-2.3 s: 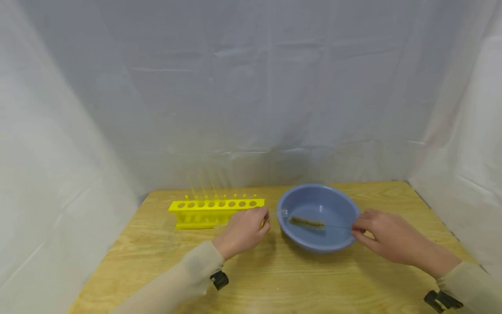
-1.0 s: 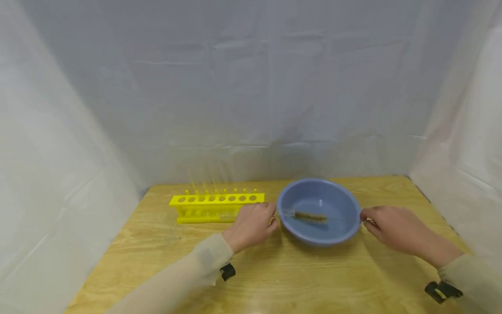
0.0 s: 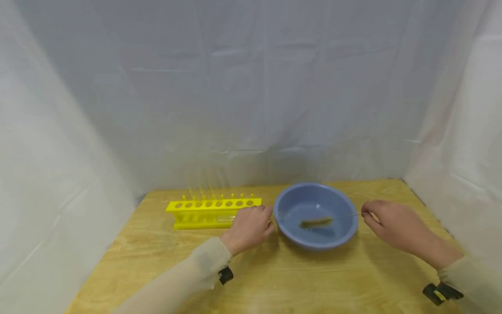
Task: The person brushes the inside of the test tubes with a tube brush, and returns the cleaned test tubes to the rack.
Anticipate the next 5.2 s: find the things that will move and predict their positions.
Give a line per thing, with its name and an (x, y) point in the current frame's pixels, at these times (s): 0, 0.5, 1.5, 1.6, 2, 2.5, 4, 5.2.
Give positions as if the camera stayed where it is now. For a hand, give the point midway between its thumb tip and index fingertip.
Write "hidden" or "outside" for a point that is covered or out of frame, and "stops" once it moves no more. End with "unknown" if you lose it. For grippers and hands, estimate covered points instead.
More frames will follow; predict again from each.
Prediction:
clear glass test tube: (255, 216) (255, 217) (253, 216) (254, 216) (255, 215) (257, 215) (267, 214) (272, 217)
wire-handled tube brush with brown bristles: (331, 220) (337, 213) (336, 211) (335, 211) (332, 204) (331, 207) (321, 208) (290, 216)
left hand: (262, 218) (261, 218) (261, 218) (262, 218) (262, 217) (264, 215) (270, 214) (280, 218)
right hand: (351, 214) (357, 205) (358, 204) (359, 203) (362, 200) (361, 201) (347, 201) (318, 212)

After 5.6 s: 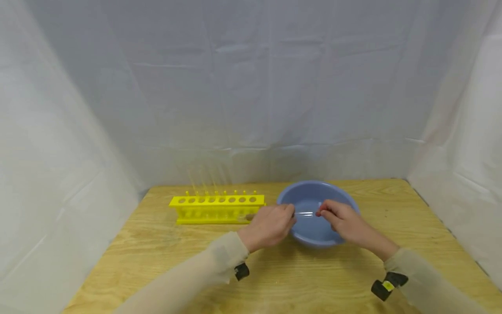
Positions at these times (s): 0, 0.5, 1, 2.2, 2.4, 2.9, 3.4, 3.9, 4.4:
right hand: (309, 212) (311, 213) (324, 216) (321, 215) (321, 217) (320, 215) (324, 217) (316, 214) (320, 214)

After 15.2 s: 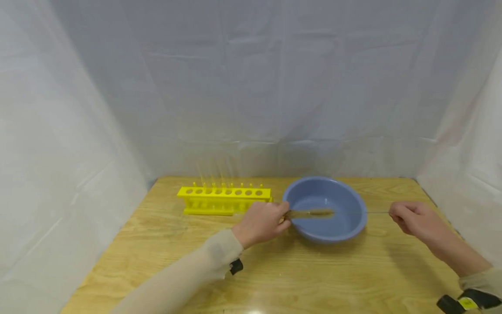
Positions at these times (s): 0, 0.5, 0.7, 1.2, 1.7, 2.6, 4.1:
clear glass test tube: (273, 215) (271, 213) (272, 214) (270, 211) (277, 214) (284, 214) (290, 218)
wire-handled tube brush with brown bristles: (331, 212) (332, 210) (331, 209) (328, 205) (314, 212) (287, 214) (300, 219)
left hand: (279, 215) (278, 214) (279, 213) (278, 212) (286, 214) (291, 213) (292, 218)
right hand: (385, 212) (379, 209) (378, 208) (375, 207) (352, 212) (327, 218) (354, 217)

